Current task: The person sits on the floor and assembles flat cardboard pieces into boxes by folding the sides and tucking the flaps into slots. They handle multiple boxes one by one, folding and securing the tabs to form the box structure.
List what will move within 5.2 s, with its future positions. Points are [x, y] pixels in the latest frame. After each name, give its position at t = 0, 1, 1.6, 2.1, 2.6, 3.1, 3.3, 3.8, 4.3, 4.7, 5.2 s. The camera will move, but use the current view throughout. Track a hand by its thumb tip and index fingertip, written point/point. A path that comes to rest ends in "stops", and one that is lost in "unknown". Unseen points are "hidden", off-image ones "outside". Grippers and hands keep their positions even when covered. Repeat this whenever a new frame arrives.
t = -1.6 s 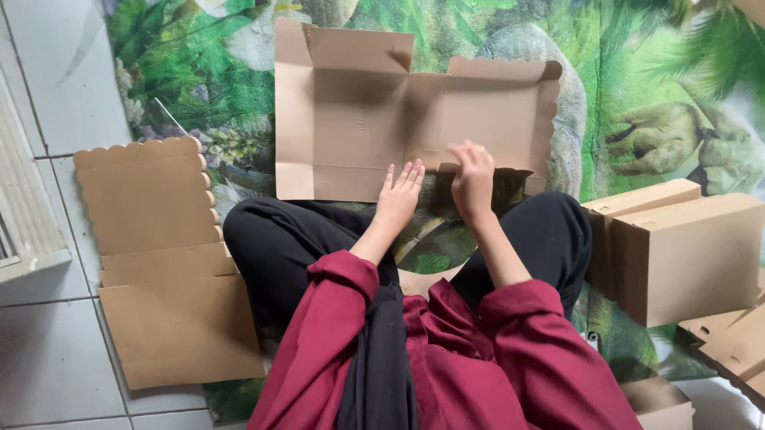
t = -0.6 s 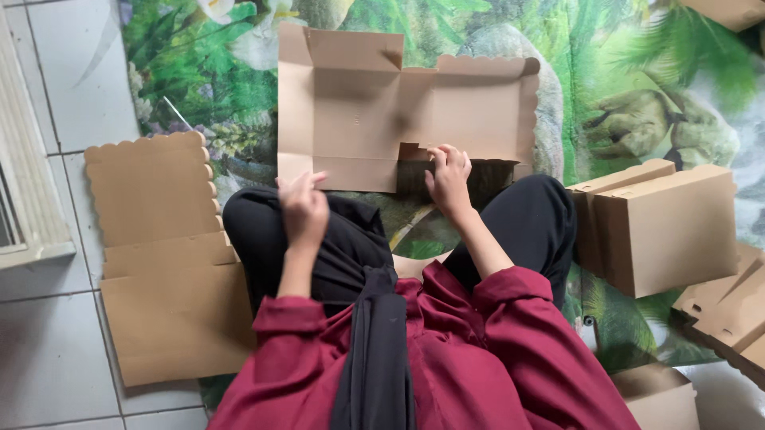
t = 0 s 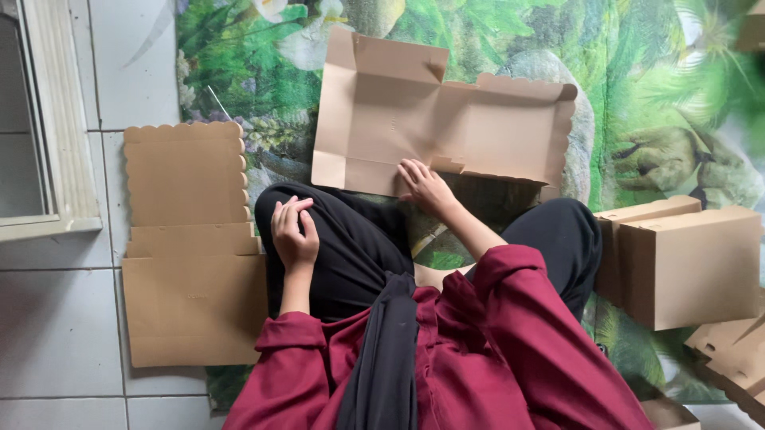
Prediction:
scalloped brown cardboard box blank: [440, 123] [465, 135] [465, 128] [466, 131] [469, 131] [467, 136] [468, 133] [468, 132] [471, 131] [469, 135] [470, 150]
left hand: [304, 210]/[313, 205] [399, 196]/[403, 198] [396, 178]/[396, 171] [410, 205]/[416, 175] [430, 204]/[430, 179] [415, 204]/[428, 181] [422, 204]/[429, 180] [423, 200]/[402, 177] [420, 194]/[402, 174] [388, 192]/[370, 163] [439, 249]/[437, 245]
right hand: [403, 199]/[397, 165] [459, 166]/[453, 162] [449, 181]/[460, 172] [443, 171]/[463, 170] [459, 205]/[448, 175] [448, 200]/[443, 177] [438, 201]/[432, 177] [458, 196]/[451, 176] [466, 214]/[455, 182] [433, 236]/[427, 221] [440, 217]/[465, 214]

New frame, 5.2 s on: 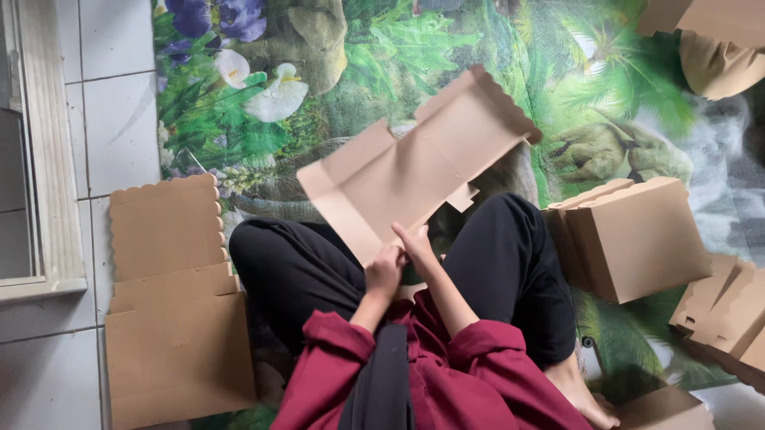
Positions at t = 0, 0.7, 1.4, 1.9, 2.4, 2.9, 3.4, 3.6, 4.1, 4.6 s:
scalloped brown cardboard box blank: [416, 165] [409, 124] [405, 132] [379, 146] stops
left hand: [404, 258]/[402, 255] [289, 243]/[290, 230] [304, 237]/[303, 233] [358, 226]/[351, 228] [368, 234]/[358, 237] [374, 234]/[367, 237] [373, 235]/[366, 237] [379, 231]/[373, 235] stops
right hand: [397, 226]/[424, 224] [432, 192]/[435, 179] [364, 222]/[362, 218] [376, 258]/[374, 252] [393, 229]/[400, 228] [383, 220]/[386, 218] [385, 221]/[388, 219] [384, 221]/[387, 220] [380, 229]/[382, 224] [388, 234]/[387, 228]

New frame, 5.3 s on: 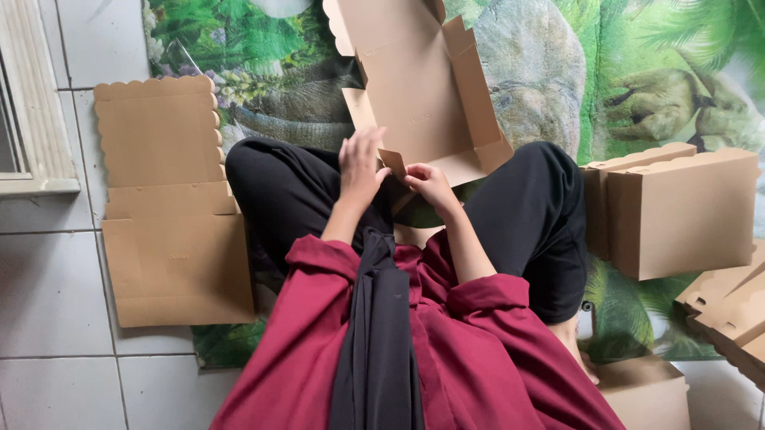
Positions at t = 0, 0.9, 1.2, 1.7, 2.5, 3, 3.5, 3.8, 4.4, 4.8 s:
scalloped brown cardboard box blank: [408, 66] [406, 62] [404, 59] [402, 62] [397, 67] [397, 69] [397, 69] [398, 66] [405, 72] [416, 84]
left hand: [388, 172]/[382, 127] [391, 170]/[405, 164] [388, 169]/[402, 162] [389, 169]/[399, 160] [392, 172]/[383, 165] [391, 173]/[382, 168] [398, 172]/[390, 167] [402, 173]/[393, 169] [387, 168]/[375, 176] [375, 168]/[370, 167]
right hand: [403, 178]/[401, 171] [410, 180]/[413, 176] [410, 180]/[409, 172] [411, 177]/[411, 174] [396, 163]/[401, 156] [396, 168]/[397, 163] [398, 171]/[398, 165] [396, 175]/[397, 168] [388, 173]/[388, 168] [378, 173]/[379, 172]

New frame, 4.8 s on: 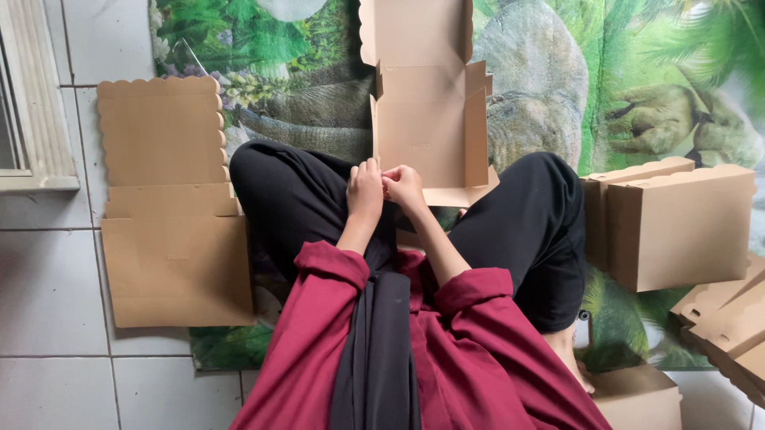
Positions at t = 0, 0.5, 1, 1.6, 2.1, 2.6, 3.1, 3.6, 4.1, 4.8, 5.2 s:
scalloped brown cardboard box blank: [423, 91] [429, 89] [440, 94] [441, 90] [439, 92] [441, 93] [440, 93] [433, 86] [430, 79] [418, 79] [420, 80]
left hand: [379, 173]/[375, 172] [382, 178]/[375, 176] [377, 177]/[367, 174] [373, 172]/[370, 173] [372, 165]/[368, 167] [416, 185]/[402, 158] [464, 206]/[462, 203] [455, 205]/[451, 211] [424, 167]/[422, 164] [412, 170]/[409, 167] [423, 173]/[421, 169]
right hand: [382, 178]/[384, 176] [387, 173]/[390, 171] [384, 172]/[387, 168] [390, 166]/[393, 161] [516, 163]/[517, 152] [479, 171]/[485, 161] [482, 165]/[486, 156] [492, 159]/[496, 152] [489, 157]/[492, 151] [441, 177]/[448, 172] [428, 179]/[436, 173]

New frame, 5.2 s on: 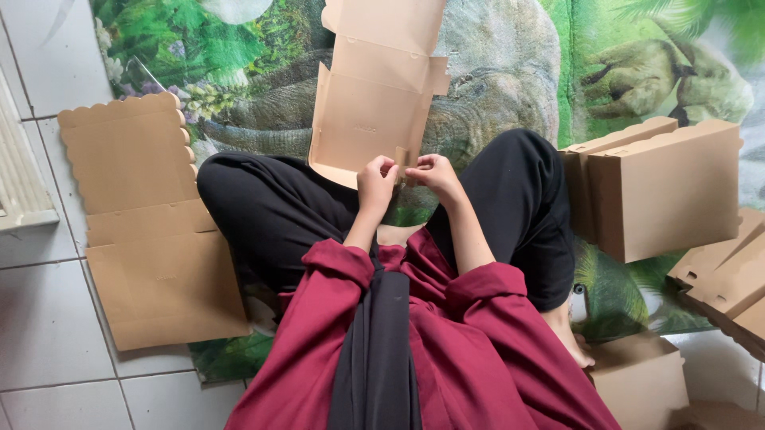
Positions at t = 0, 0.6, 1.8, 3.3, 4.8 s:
right hand: [401, 173]/[410, 166] [394, 172]/[406, 165] [400, 173]/[412, 163] [400, 176]/[398, 168] [399, 176]/[407, 183]

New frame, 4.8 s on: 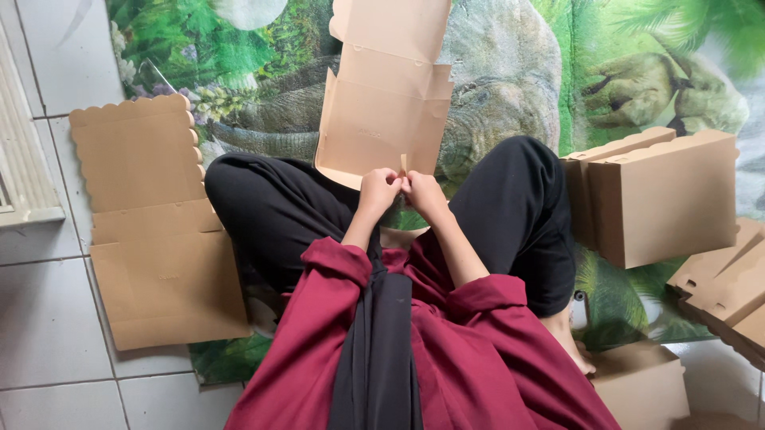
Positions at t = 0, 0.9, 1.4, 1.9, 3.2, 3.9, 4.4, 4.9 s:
right hand: [403, 180]/[410, 187] [416, 177]/[435, 165] [404, 179]/[420, 170] [402, 179]/[420, 169] [403, 177]/[414, 171] [405, 178]/[414, 170] [404, 175]/[410, 167] [397, 170]/[407, 173]

